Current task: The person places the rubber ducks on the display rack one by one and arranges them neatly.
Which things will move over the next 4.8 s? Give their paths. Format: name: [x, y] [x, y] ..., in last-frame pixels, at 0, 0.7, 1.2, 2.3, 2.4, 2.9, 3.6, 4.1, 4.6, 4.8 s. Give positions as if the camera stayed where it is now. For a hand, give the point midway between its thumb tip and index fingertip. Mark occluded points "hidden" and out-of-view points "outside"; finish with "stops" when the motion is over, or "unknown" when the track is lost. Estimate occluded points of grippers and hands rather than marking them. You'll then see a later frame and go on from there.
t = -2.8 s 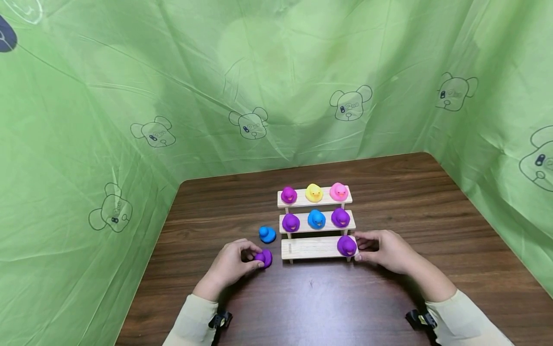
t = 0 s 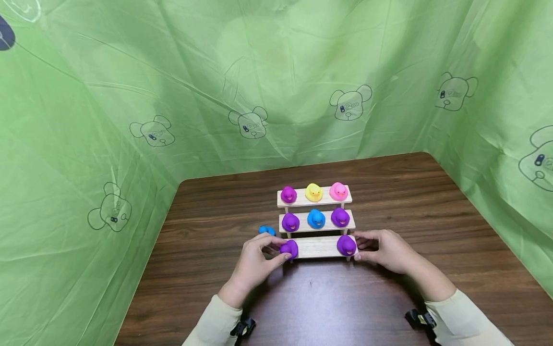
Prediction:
purple rubber duck: [289, 250] [311, 249] [320, 248] stops
left hand: [287, 252] [309, 250] [320, 249] [324, 250] [323, 250] [308, 247] [265, 228] [265, 231] stops

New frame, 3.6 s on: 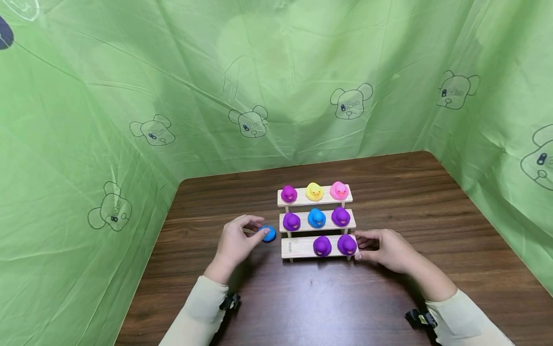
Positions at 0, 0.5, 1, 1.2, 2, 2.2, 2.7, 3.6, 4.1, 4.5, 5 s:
blue rubber duck: [268, 234] [268, 234] [267, 233] [266, 232] [264, 232] [264, 232] [264, 232] [264, 237] [269, 242] [276, 245] [286, 248]
left hand: [266, 228] [265, 230] [262, 232] [263, 233] [261, 233] [261, 233] [261, 233] [260, 238] [266, 243] [274, 245] [284, 247]

